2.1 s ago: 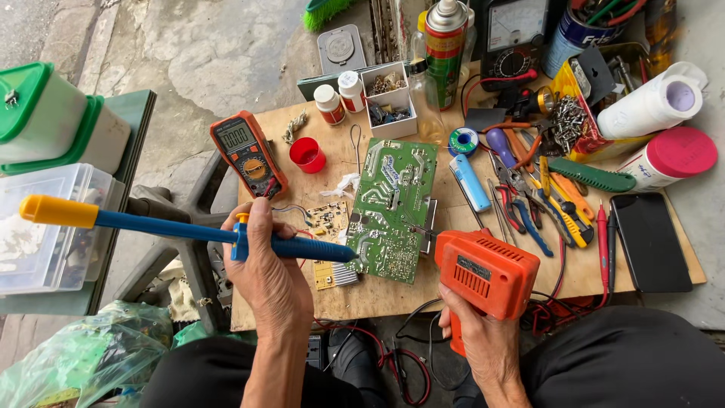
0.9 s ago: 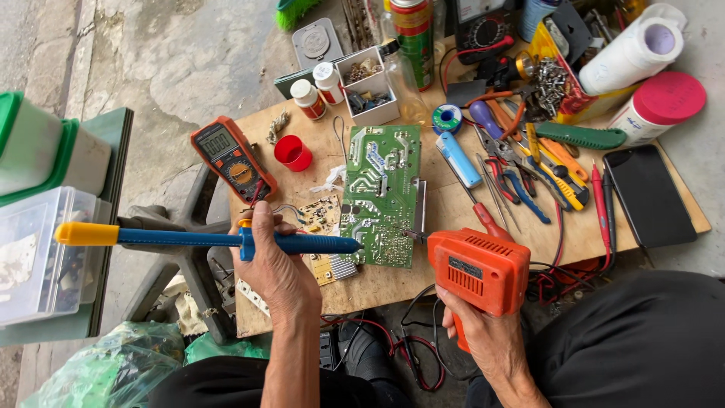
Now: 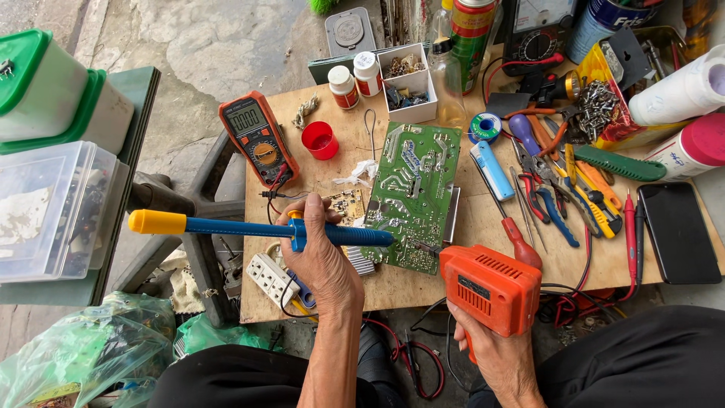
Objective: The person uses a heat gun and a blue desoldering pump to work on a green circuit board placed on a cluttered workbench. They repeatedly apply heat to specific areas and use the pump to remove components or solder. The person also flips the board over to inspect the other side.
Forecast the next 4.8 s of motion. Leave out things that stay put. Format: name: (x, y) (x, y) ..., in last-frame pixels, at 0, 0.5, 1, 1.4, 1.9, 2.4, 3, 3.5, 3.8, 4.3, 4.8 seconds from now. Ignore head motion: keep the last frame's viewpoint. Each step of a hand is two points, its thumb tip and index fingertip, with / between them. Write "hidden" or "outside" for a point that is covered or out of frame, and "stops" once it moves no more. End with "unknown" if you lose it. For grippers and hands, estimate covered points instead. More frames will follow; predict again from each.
blue desoldering pump with yellow cap: (273, 230) (276, 228) (275, 230) (275, 230) (274, 231) (279, 224) (280, 220) (283, 235) (256, 238) (323, 228) (402, 339)
orange soldering gun: (488, 288) (482, 285) (480, 284) (478, 285) (480, 285) (478, 286) (481, 283) (498, 287) (497, 287) (543, 274) (564, 228)
left hand: (312, 198)/(306, 206) (313, 196)/(308, 201) (312, 197)/(308, 203) (311, 197)/(307, 206) (309, 198)/(305, 205) (314, 199)/(303, 199) (324, 204)/(312, 203) (310, 216)/(311, 209) (290, 213)/(286, 221) (360, 254)/(343, 248) (365, 338)/(383, 322)
right hand: (452, 305)/(456, 318) (447, 301)/(448, 312) (447, 300)/(451, 318) (445, 299)/(450, 311) (446, 301)/(449, 316) (447, 304)/(452, 313) (442, 299)/(507, 226) (449, 303)/(499, 235) (449, 304)/(490, 240) (490, 287)/(487, 297) (501, 245)/(499, 224)

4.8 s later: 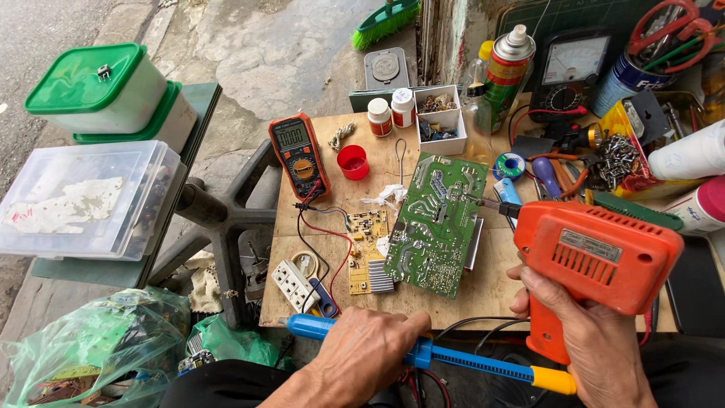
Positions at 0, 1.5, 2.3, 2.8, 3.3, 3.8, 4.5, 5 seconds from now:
blue desoldering pump with yellow cap: (427, 351) (333, 222) (313, 222) (321, 224) stops
orange soldering gun: (591, 260) (535, 305) (498, 308) (494, 313) (496, 312) (487, 319) (495, 314) (500, 315)
left hand: (392, 347)/(411, 333) (381, 239)/(367, 249) (351, 199)/(348, 207) (357, 201)/(355, 210) stops
right hand: (531, 270)/(529, 251) (499, 327)/(506, 284) (472, 325)/(475, 316) (491, 344)/(466, 319) (472, 338)/(481, 315) (470, 344)/(486, 334) (472, 346)/(479, 316) (496, 346)/(470, 323)

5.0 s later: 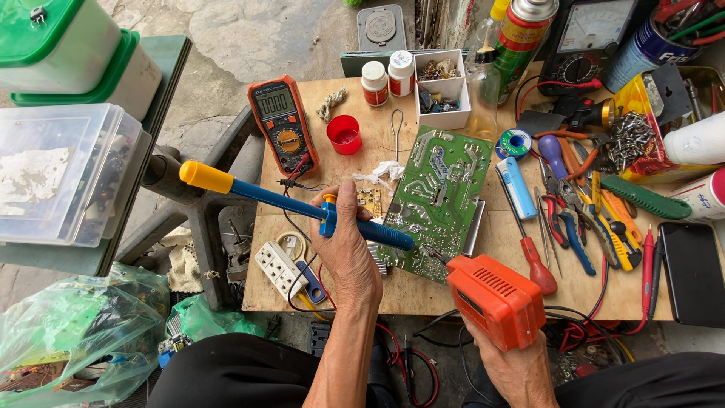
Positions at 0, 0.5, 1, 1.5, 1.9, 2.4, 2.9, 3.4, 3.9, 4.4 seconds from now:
blue desoldering pump with yellow cap: (307, 210) (299, 206) (296, 204) (301, 205) (306, 203) (313, 193) (303, 191) (311, 217) (441, 373) (448, 360)
orange soldering gun: (495, 300) (495, 303) (497, 307) (496, 308) (496, 309) (495, 309) (531, 314) (557, 323) (611, 301) (563, 303)
left hand: (344, 184)/(342, 194) (328, 177)/(330, 190) (323, 175)/(327, 191) (327, 176)/(331, 190) (333, 174)/(335, 188) (341, 167)/(341, 183) (338, 165)/(340, 181) (355, 217)/(346, 227) (432, 377)/(441, 356) (485, 389)/(476, 352)
right hand: (489, 331)/(464, 308) (475, 338)/(466, 307) (469, 336)/(478, 305) (483, 335)/(463, 309) (475, 335)/(466, 308) (486, 330)/(464, 313) (493, 328)/(490, 317) (508, 331)/(529, 286) (547, 310)/(537, 304) (515, 320)/(500, 308)

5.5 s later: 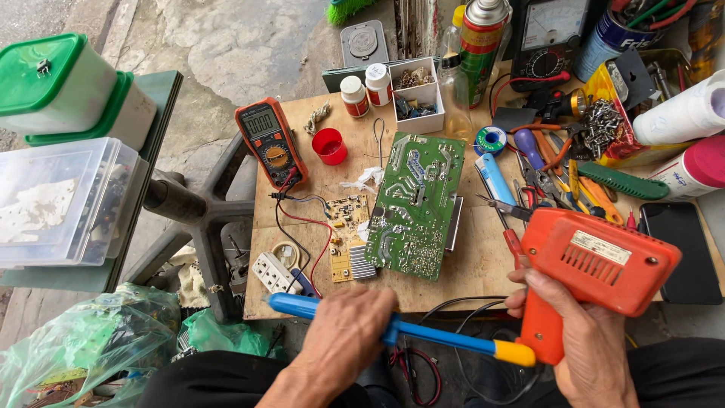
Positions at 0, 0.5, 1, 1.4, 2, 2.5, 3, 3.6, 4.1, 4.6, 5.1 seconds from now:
blue desoldering pump with yellow cap: (394, 326) (402, 335) (402, 344) (404, 349) (395, 352) (395, 349) (274, 228) (281, 194) (277, 203) (281, 203) (284, 206)
orange soldering gun: (594, 265) (551, 275) (542, 275) (522, 276) (476, 282) (574, 270) (499, 298) (480, 307) (473, 301) (472, 303) (473, 313)
left hand: (385, 328)/(383, 317) (389, 353)/(381, 328) (390, 350)/(374, 336) (398, 351)/(380, 343) (414, 359)/(409, 354) (394, 365)/(370, 343) (295, 244)/(300, 207) (277, 199)/(294, 176) (306, 184)/(306, 195) stops
right hand: (533, 273)/(532, 258) (502, 286)/(495, 282) (496, 292)/(484, 275) (478, 295)/(469, 291) (437, 303)/(428, 302) (520, 280)/(516, 260) (460, 305)/(509, 230) (463, 312)/(468, 274) (445, 304)/(434, 278) (446, 312)/(447, 281) (460, 334)/(471, 314)

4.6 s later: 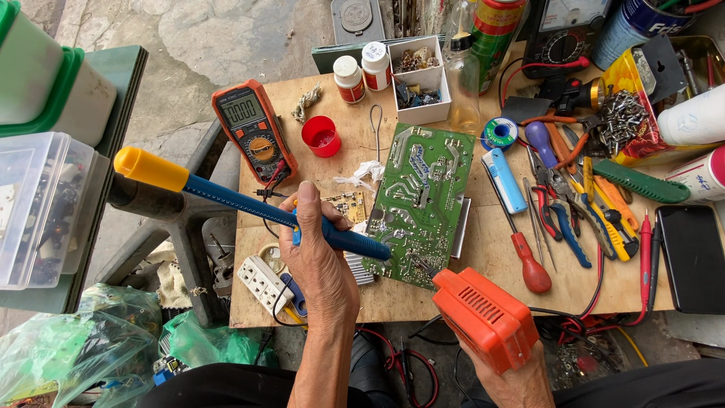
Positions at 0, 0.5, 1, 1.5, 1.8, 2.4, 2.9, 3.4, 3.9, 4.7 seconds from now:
blue desoldering pump with yellow cap: (272, 213) (276, 215) (274, 218) (273, 219) (275, 219) (278, 217) (278, 218) (271, 216) (278, 225) (290, 227)
orange soldering gun: (485, 317) (480, 321) (484, 317) (484, 317) (485, 316) (489, 311) (488, 311) (544, 280) (469, 20) (427, 18)
right hand: (455, 325)/(458, 292) (465, 343)/(478, 322) (465, 331)/(470, 312) (465, 341)/(479, 317) (465, 335)/(480, 305) (459, 324)/(475, 286) (488, 327)/(453, 306) (492, 296)/(519, 247) (445, 68)/(456, 87) (418, 57)/(436, 77)

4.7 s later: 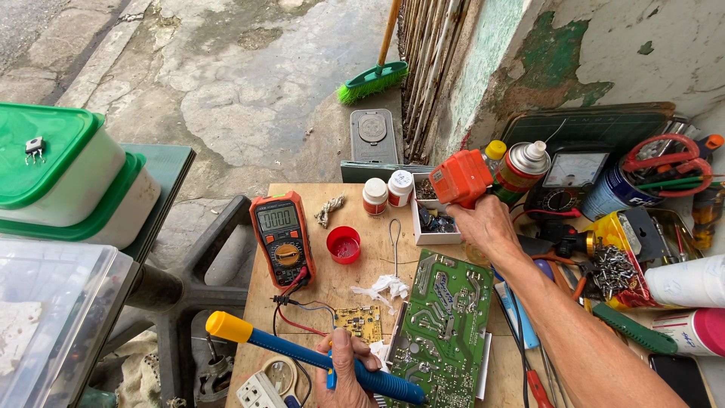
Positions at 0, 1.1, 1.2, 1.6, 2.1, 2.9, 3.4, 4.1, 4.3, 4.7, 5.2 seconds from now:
blue desoldering pump with yellow cap: (317, 359) outside outside (305, 399) (303, 400) (306, 395) (308, 396) (308, 390) stops
orange soldering gun: (461, 179) outside outside outside outside outside outside outside outside outside outside
left hand: (337, 330)/(347, 335) (312, 385)/(331, 406) (336, 375)/(332, 393) (354, 366)/(343, 374) (350, 365)/(339, 379) (350, 363)/(341, 371) (353, 365)/(342, 373) (351, 356)/(344, 365) stops
right hand: (451, 207)/(465, 225) outside outside/(552, 407) outside outside outside outside outside outside outside outside

